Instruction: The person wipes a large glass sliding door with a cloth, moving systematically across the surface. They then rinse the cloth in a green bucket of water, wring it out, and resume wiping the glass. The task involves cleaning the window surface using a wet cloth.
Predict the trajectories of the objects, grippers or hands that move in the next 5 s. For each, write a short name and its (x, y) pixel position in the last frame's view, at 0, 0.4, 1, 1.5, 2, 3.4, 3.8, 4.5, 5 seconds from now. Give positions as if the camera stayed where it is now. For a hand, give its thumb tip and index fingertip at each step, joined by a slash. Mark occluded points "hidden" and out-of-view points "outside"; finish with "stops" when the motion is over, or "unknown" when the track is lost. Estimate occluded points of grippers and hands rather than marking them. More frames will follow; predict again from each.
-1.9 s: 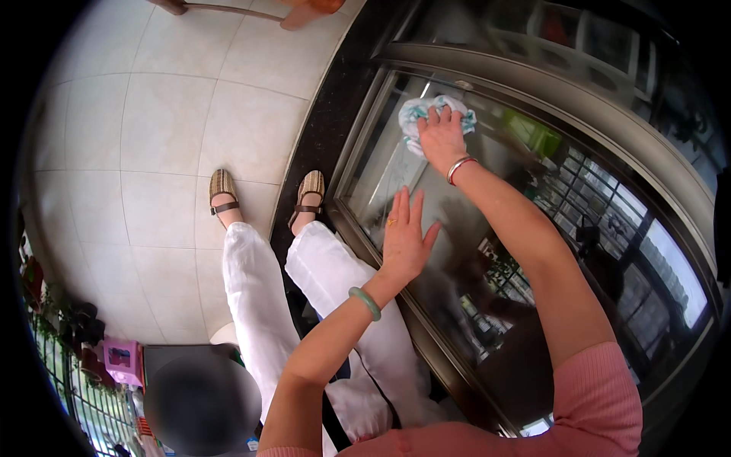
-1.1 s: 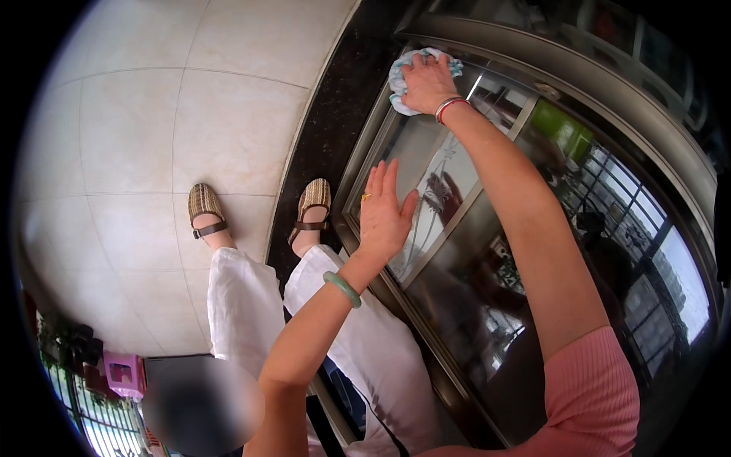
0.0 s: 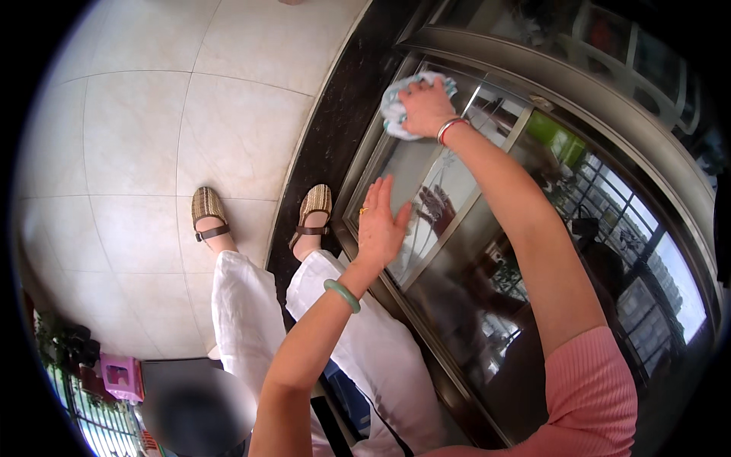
white cloth with teal stripes: (416, 104) (435, 108) (411, 110) (426, 90) (423, 94) (438, 203) (457, 104) (400, 136) (472, 195)
left hand: (405, 204)/(384, 174) (418, 192)/(396, 158) (404, 198)/(382, 167) (424, 158)/(405, 130) (396, 190)/(377, 168) (432, 229)/(413, 201) (463, 204)/(437, 170) (395, 200)/(373, 176) (470, 235)/(445, 200)
right hand: (405, 123)/(404, 100) (423, 120)/(425, 100) (402, 128)/(403, 105) (419, 105)/(422, 83) (413, 109)/(419, 84) (430, 223)/(430, 206) (446, 112)/(453, 99) (387, 158)/(389, 139) (464, 221)/(455, 192)

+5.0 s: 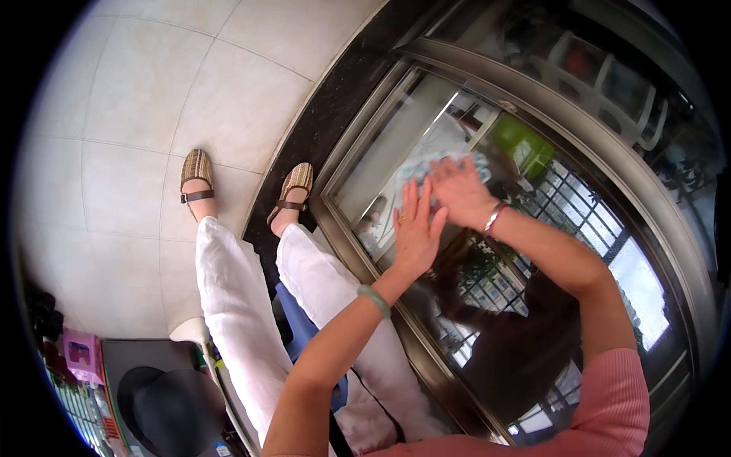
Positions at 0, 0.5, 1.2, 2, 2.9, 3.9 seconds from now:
white cloth with teal stripes: (443, 179) (423, 94) (354, 186) (379, 110) (457, 126) (543, 168)
left hand: (441, 208)/(421, 180) (425, 182)/(405, 159) (371, 188)/(353, 170) (359, 185)/(340, 169) (440, 214)/(421, 187) (482, 300)/(467, 261)
right hand: (435, 201)/(429, 176) (412, 104)/(420, 90) (350, 195)/(349, 187) (367, 122)/(367, 114) (446, 140)/(443, 124) (526, 181)/(527, 160)

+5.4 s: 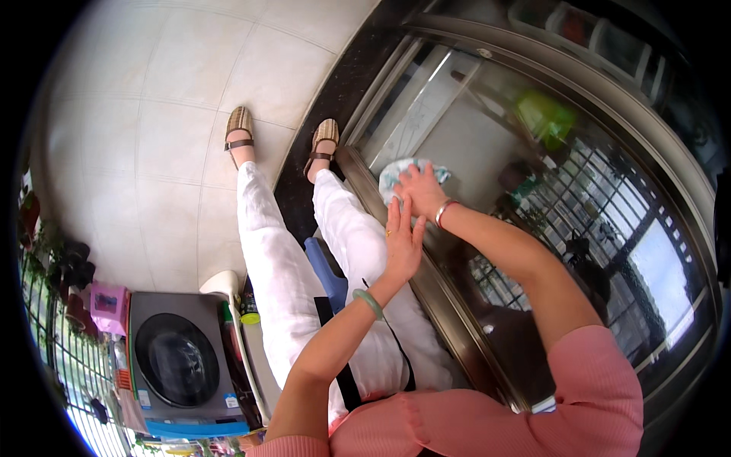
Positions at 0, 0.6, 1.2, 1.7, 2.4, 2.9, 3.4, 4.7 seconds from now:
white cloth with teal stripes: (410, 183) (389, 181) (370, 161) (468, 274) (480, 199) (681, 341) (613, 306) (607, 440)
left hand: (423, 220)/(407, 196) (399, 212)/(383, 196) (361, 200)/(349, 189) (462, 294)/(453, 261) (464, 261)/(451, 224) (600, 359)/(618, 316) (579, 326)/(589, 281) (610, 430)/(652, 402)
right hand: (407, 199)/(403, 190) (384, 192)/(383, 190) (362, 173)/(358, 168) (461, 296)/(452, 281) (474, 208)/(466, 202) (672, 343)/(685, 332) (596, 311)/(612, 298) (600, 452)/(618, 453)

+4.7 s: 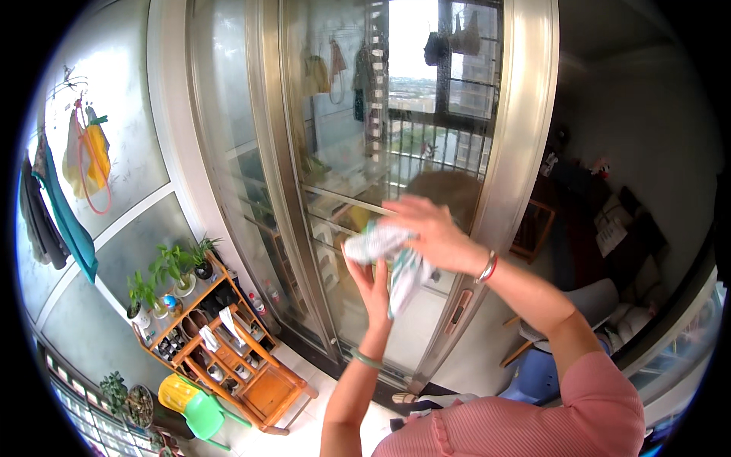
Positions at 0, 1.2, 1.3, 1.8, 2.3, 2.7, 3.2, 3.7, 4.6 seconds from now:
white cloth with teal stripes: (394, 256) (372, 76) (359, 55) (384, 185) (325, 54) (379, 72) (427, 156) (446, 65) (431, 4)
left hand: (390, 262)/(352, 244) (402, 72)/(375, 37) (386, 51)/(360, 21) (407, 190)/(382, 166) (336, 32)/(304, 26) (420, 63)/(393, 29) (462, 170)/(440, 131) (483, 69)/(472, 31) outside
right hand: (411, 239)/(390, 222) (424, 98)/(396, 74) (412, 75)/(383, 54) (414, 181)/(394, 168) (337, 25)/(316, 24) (437, 45)/(400, 36) (480, 160)/(472, 149) (498, 59)/(488, 42) outside

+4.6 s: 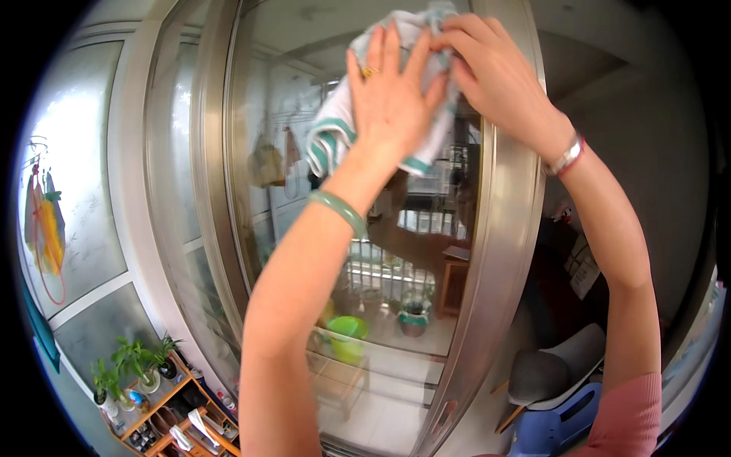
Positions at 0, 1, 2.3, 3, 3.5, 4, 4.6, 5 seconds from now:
white cloth with teal stripes: (386, 95) (333, 136) (310, 225) (411, 322) (451, 339) (462, 355) outside (469, 439)
left hand: (437, 83)/(425, 39) (378, 113)/(354, 70) (348, 205)/(316, 177) (439, 339)/(433, 318) (469, 361)/(467, 341) (472, 374)/(477, 360) outside (453, 439)/(456, 435)
right hand: (458, 68)/(438, 51) (398, 107)/(377, 95) (347, 204)/(339, 201) (460, 351)/(451, 338) (493, 366)/(481, 358) (493, 375)/(486, 368) outside (464, 412)/(457, 404)

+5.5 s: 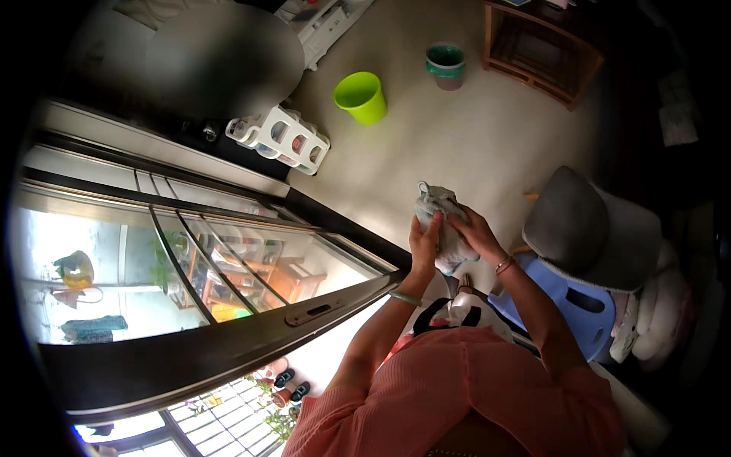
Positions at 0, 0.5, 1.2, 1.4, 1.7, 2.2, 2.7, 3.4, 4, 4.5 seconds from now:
white cloth with teal stripes: (443, 226) (408, 151) (389, 79) (382, 68) (367, 70) (365, 95) (372, 115) (361, 101) (368, 110) (370, 116)
left hand: (435, 213)/(433, 211) (389, 146)/(387, 151) (374, 77)/(373, 85) (365, 73)/(367, 79) (356, 76)/(360, 83) (362, 101)/(361, 110) (375, 116)/(363, 123) (359, 108)/(365, 106) (367, 120)/(372, 118) (359, 116)/(365, 125)
right hand: (449, 214)/(448, 209) (408, 127)/(405, 137) (399, 73)/(402, 71) (383, 58)/(382, 57) (372, 61)/(366, 59) (366, 88)/(362, 85) (379, 112)/(370, 110) (359, 100)/(359, 97) (358, 107)/(357, 104) (373, 111)/(376, 110)

